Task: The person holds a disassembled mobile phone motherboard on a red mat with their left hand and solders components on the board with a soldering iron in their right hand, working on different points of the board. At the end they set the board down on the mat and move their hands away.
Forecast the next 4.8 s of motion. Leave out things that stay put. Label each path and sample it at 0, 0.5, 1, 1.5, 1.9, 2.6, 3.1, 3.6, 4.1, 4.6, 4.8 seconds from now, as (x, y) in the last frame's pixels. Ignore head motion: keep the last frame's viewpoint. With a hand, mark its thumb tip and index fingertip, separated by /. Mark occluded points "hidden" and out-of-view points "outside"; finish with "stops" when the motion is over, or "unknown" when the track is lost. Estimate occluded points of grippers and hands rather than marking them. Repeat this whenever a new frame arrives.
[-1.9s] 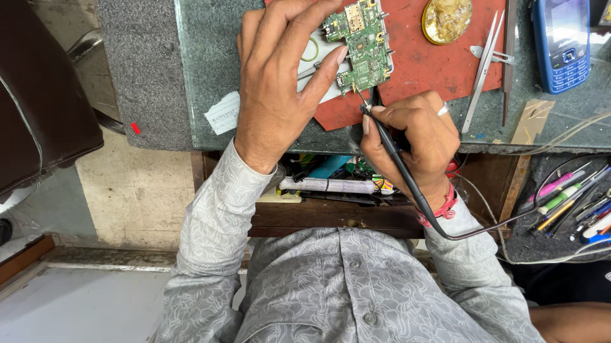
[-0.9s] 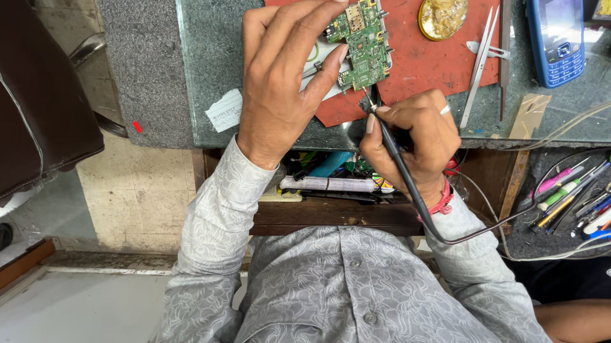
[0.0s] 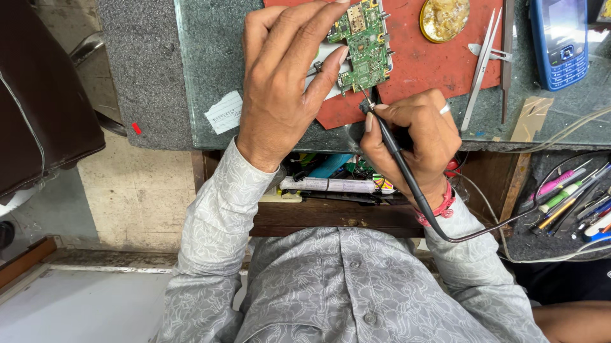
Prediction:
black soldering iron: (400, 162) (399, 161) (398, 161) (397, 162) (400, 162) (398, 162) (398, 162) (400, 162) (400, 162) (419, 163) (454, 153)
right hand: (369, 114)/(385, 114) (367, 113)/(384, 112) (366, 114)/(384, 113) (364, 115)/(381, 112) (366, 114)/(384, 113) (364, 115)/(382, 112) (363, 116)/(381, 113) (363, 115)/(381, 112) (364, 115)/(382, 113) (372, 118)/(388, 109) (395, 111)/(411, 100)

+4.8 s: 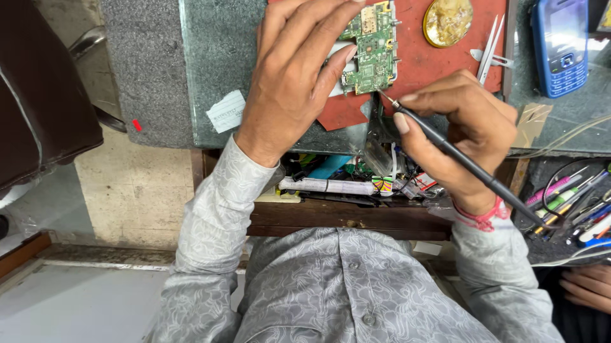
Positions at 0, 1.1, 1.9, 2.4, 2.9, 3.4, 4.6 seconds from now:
green phone motherboard clamped in a metal holder: (372, 49) (375, 41) (377, 40) (378, 39) (378, 38) (379, 38) (384, 39)
black soldering iron: (458, 156) (503, 127) (504, 125) (516, 112) (515, 128) (467, 141) (440, 154)
left hand: (348, 52)/(353, 6) (345, 45)/outside (345, 44)/outside (345, 45)/outside (348, 43)/outside (351, 41)/outside (360, 44)/outside
right hand: (400, 113)/(417, 103) (475, 77)/(488, 56) (460, 76)/(455, 66) (468, 58)/(471, 49) (456, 67)/(462, 47) (427, 91)/(424, 79) (386, 115)/(397, 97)

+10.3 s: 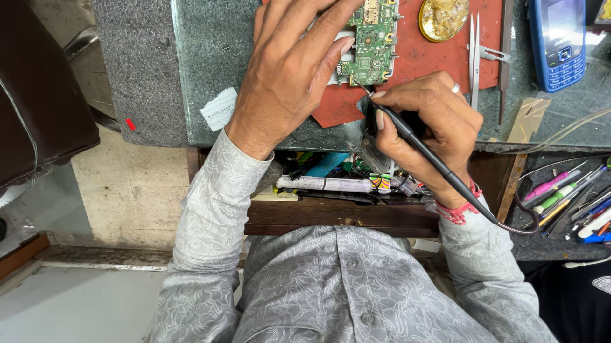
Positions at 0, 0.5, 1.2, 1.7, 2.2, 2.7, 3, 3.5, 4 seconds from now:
black soldering iron: (427, 153) (426, 153) (426, 153) (426, 155) (458, 129) (436, 137) (465, 137) (466, 122) (469, 121)

